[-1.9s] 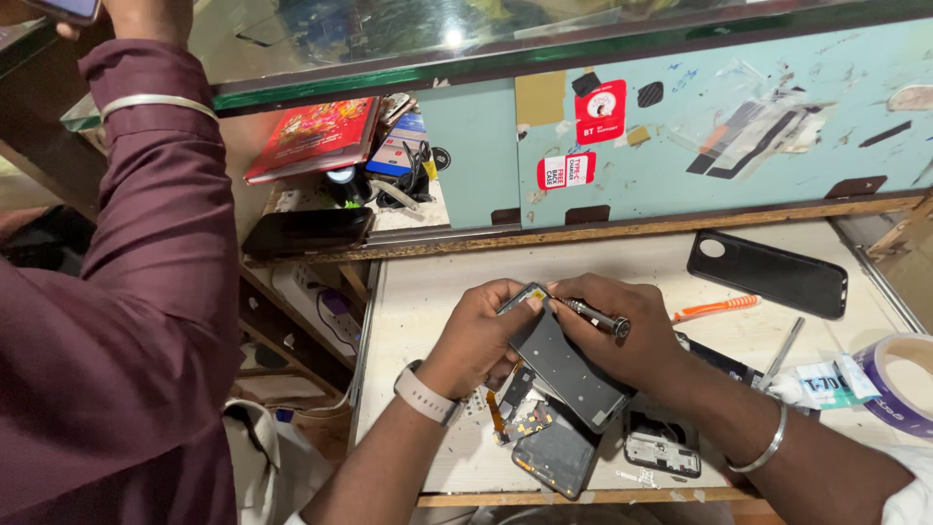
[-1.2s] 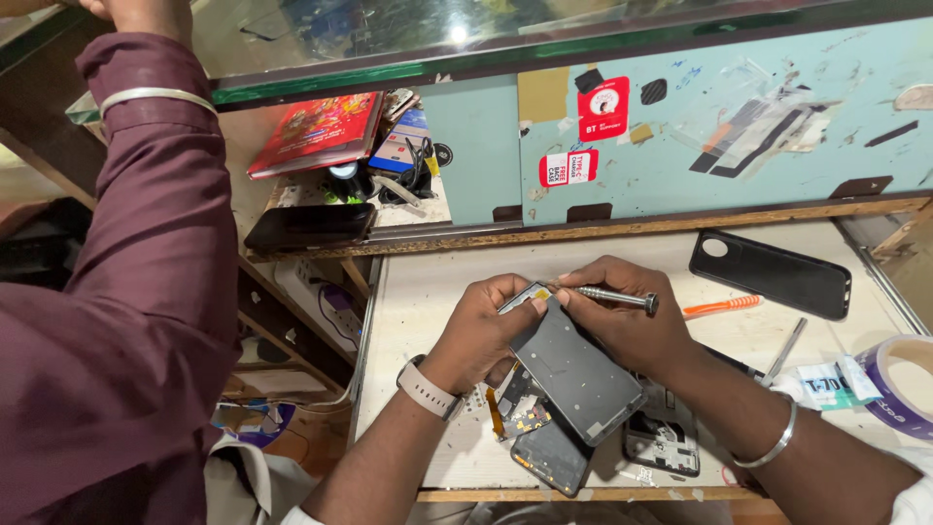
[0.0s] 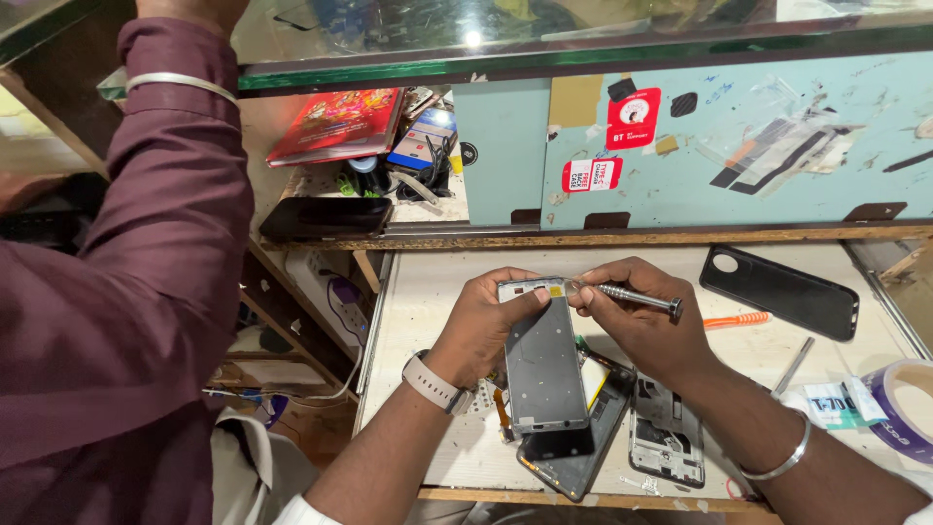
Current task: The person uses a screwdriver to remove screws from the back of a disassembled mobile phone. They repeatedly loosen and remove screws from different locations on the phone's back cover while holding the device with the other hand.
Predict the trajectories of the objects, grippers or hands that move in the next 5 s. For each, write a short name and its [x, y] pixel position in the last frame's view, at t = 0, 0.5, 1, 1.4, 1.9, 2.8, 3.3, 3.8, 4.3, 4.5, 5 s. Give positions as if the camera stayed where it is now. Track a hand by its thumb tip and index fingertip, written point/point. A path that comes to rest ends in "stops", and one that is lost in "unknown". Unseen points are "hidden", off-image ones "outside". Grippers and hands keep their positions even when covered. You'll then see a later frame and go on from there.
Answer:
gray phone display panel: [544, 357] [533, 373] [537, 387] [523, 363] [539, 352] [552, 360] [554, 364] [565, 377] [553, 358] [566, 358] [544, 341]
left hand: [543, 296]/[542, 286] [547, 307]/[543, 305] [556, 320]/[554, 317] [535, 297]/[534, 292] [551, 290]/[552, 287] [559, 305]/[566, 294] [565, 310]/[571, 296] [573, 316]/[577, 303] [562, 308]/[565, 295] [576, 304]/[577, 287] [562, 283]/[568, 290]
right hand: [588, 299]/[587, 283] [584, 312]/[583, 296] [571, 312]/[571, 296] [568, 300]/[568, 280] [587, 291]/[587, 278] [597, 302]/[593, 288] [594, 304]/[593, 290] [593, 315]/[590, 301] [589, 298]/[585, 285] [597, 301]/[595, 287] [605, 295]/[601, 281]

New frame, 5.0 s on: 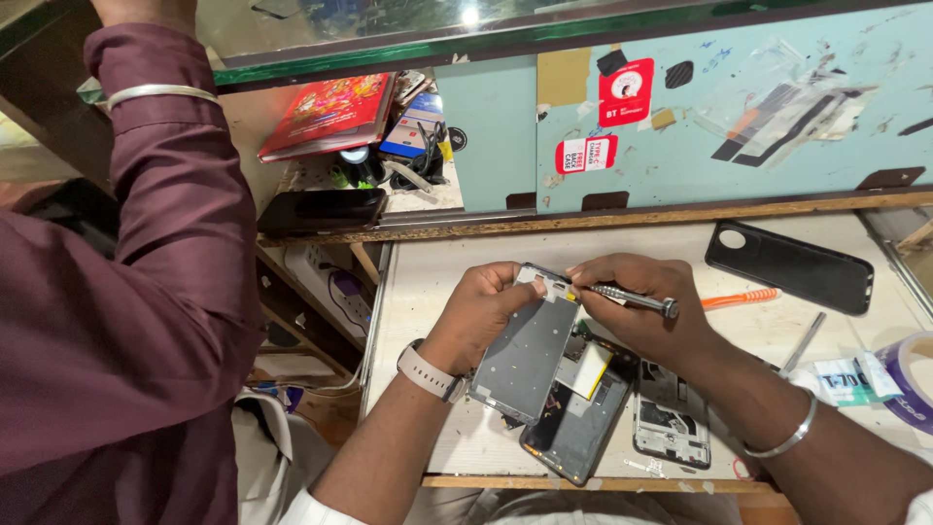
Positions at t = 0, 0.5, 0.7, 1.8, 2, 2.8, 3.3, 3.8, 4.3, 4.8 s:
gray phone display panel: [525, 346] [548, 352] [548, 350] [548, 357] [544, 356] [537, 342] [553, 359] [542, 338] stops
silver precision screwdriver: [624, 296] [642, 293] [651, 294] [630, 294] [628, 291] [632, 289] [637, 293] [667, 265] [616, 289] [610, 291]
left hand: [542, 284]/[549, 290] [565, 287]/[578, 295] [566, 291]/[577, 300] [565, 289]/[562, 302] [564, 290]/[563, 304] [553, 286]/[562, 295] [575, 291]/[565, 307] [552, 279]/[558, 288] [545, 274]/[549, 285] [545, 278]/[550, 289]
right hand: [585, 295]/[580, 281] [603, 298]/[603, 285] [608, 292]/[606, 284] [586, 296]/[585, 279] [581, 294]/[578, 279] [582, 292]/[578, 275] [579, 295]/[582, 280] [649, 231]/[618, 262] [592, 294]/[589, 273] [584, 294]/[583, 275]

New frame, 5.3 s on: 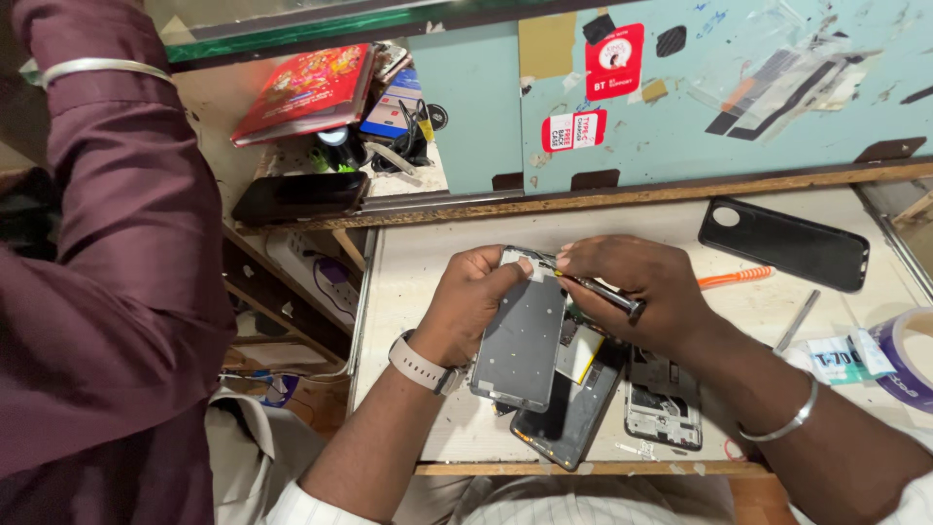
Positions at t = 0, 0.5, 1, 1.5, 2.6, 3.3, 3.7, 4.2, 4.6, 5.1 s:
gray phone display panel: [520, 330] [523, 334] [523, 340] [525, 342] [526, 347] [515, 370] [521, 377] [521, 379] stops
silver precision screwdriver: [593, 287] [595, 289] [595, 293] [607, 289] [600, 290] [583, 290] [569, 301] [571, 306] [566, 309] [562, 311]
left hand: [529, 266]/[535, 275] [534, 266]/[541, 275] [535, 271]/[544, 279] [538, 273]/[548, 281] [545, 281]/[555, 287] [546, 310]/[551, 313] [551, 324]/[562, 325] [551, 327]/[558, 329] [547, 330]/[558, 330] [541, 335]/[548, 338]
right hand: [568, 289]/[564, 266] [569, 291]/[565, 267] [566, 294]/[563, 271] [576, 292]/[571, 271] [572, 294]/[565, 271] [554, 289]/[548, 269] [545, 302]/[542, 283] [552, 310]/[544, 286] [548, 315]/[541, 290] [546, 319]/[540, 295]

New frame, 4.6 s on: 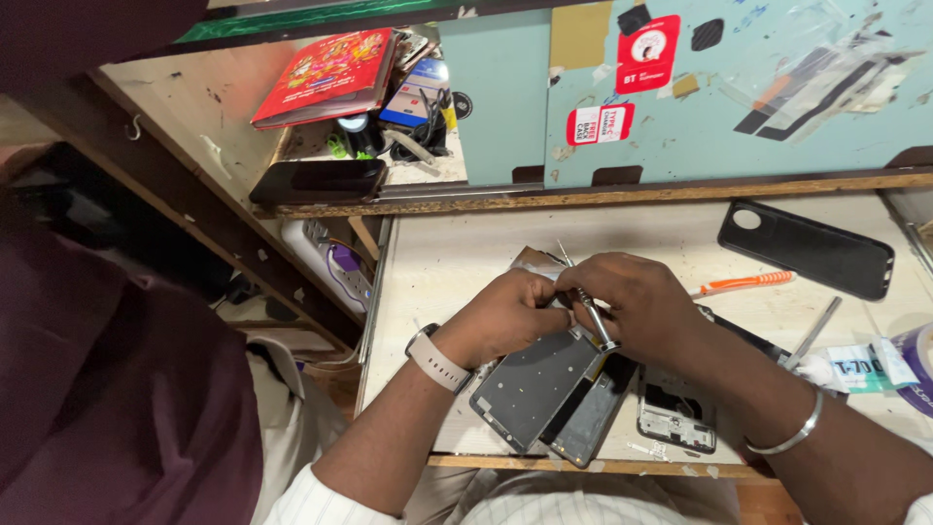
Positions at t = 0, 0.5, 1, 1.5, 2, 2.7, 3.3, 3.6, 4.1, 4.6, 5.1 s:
left hand: [568, 324]/[578, 325] [561, 329]/[568, 332] [566, 328]/[579, 324] [557, 318]/[562, 323] [560, 322]/[549, 330] [558, 322]/[546, 323] [553, 321]/[539, 321] [554, 319]/[539, 321] [555, 326]/[544, 329] [571, 331]/[558, 331] [569, 332]/[563, 336]
right hand: [570, 309]/[564, 283] [568, 313]/[562, 287] [570, 314]/[562, 290] [581, 284]/[573, 267] [574, 301]/[566, 283] [580, 309]/[572, 289] [567, 302]/[562, 281] [566, 301]/[560, 283] [565, 304]/[564, 287] [589, 322]/[589, 310] [594, 319]/[581, 295]

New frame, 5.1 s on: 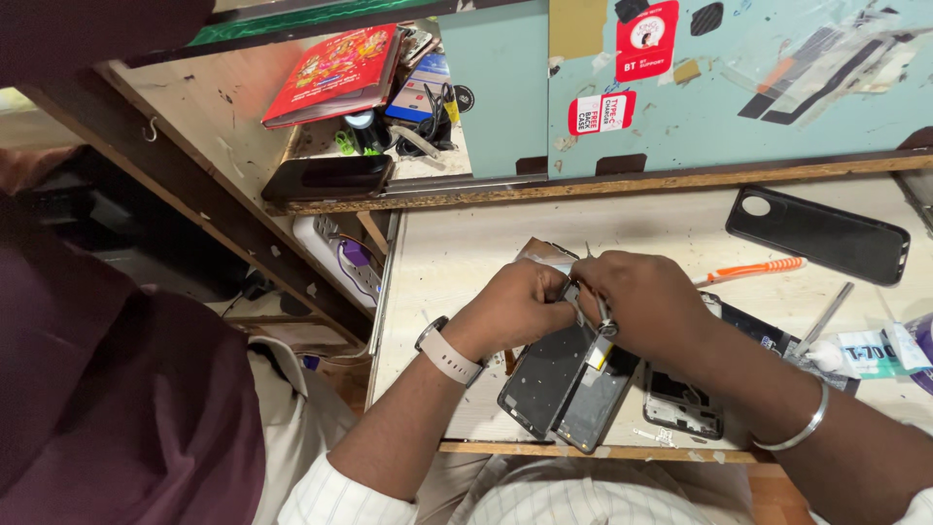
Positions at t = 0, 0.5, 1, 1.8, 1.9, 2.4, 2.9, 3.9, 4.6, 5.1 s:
gray phone display panel: [550, 366] [547, 361] [541, 335] [546, 350] [545, 349] [546, 351] [546, 350] [546, 353] [533, 227] [556, 248]
silver precision screwdriver: [601, 298] [594, 294] [646, 256] [600, 284] [598, 284] [599, 289] [605, 281] [599, 290] [626, 252] [660, 228]
left hand: [569, 315]/[564, 320] [571, 312]/[569, 313] [560, 275]/[559, 287] [569, 292]/[544, 308] [567, 293]/[544, 308] [564, 295]/[545, 310] [567, 291]/[539, 306] [564, 295]/[544, 309] [501, 212]/[503, 202] [537, 251]/[540, 243]
right hand: [593, 303]/[580, 280] [589, 300]/[586, 284] [611, 242]/[606, 213] [573, 278]/[575, 260] [573, 278]/[573, 262] [571, 282]/[570, 264] [580, 277]/[582, 262] [574, 281]/[569, 263] [579, 247]/[574, 241] [615, 232]/[611, 223]

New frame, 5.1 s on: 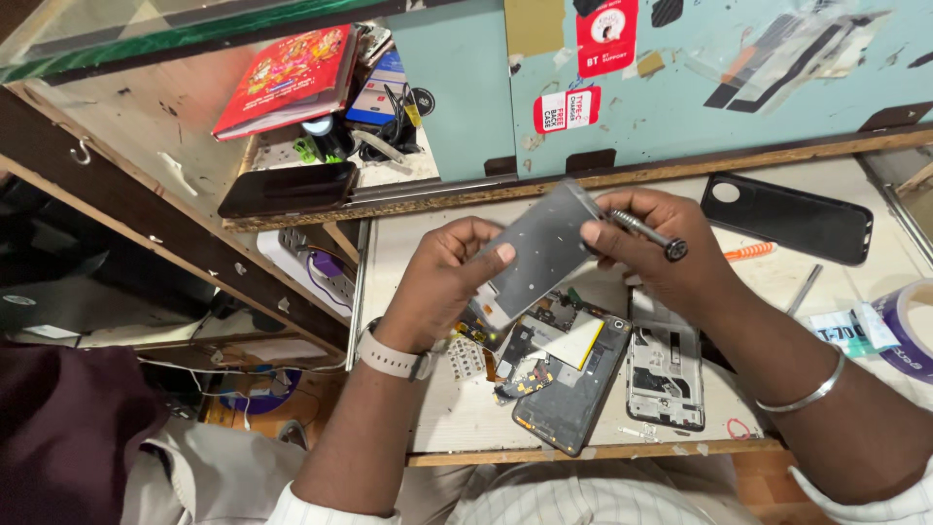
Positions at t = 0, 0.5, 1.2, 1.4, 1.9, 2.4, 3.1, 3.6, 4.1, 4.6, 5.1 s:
gray phone display panel: [534, 255] [512, 298] [509, 296] [509, 299] [511, 302] [528, 332] [554, 332] [552, 335] [565, 338] [549, 345] [555, 358]
silver precision screwdriver: [639, 229] [645, 246] [601, 267] [599, 266] [610, 265] [607, 275] [639, 264] [642, 275] [655, 256] [636, 252] [639, 247]
left hand: [514, 259]/[516, 250] [517, 260]/[531, 253] [511, 241]/[532, 251] [514, 244]/[532, 255] [516, 247]/[538, 258] [546, 264]/[556, 282] [568, 276]/[575, 294] [567, 275]/[570, 297] [578, 284]/[574, 307] [567, 291]/[539, 308] [562, 292]/[558, 314]
right hand: [593, 235]/[588, 225] [597, 218]/[574, 217] [561, 262]/[564, 238] [561, 260]/[562, 236] [568, 256]/[571, 236] [564, 269]/[563, 243] [588, 272]/[588, 253] [588, 272]/[591, 254] [602, 271]/[597, 255] [585, 273]/[580, 259] [603, 257]/[588, 246]

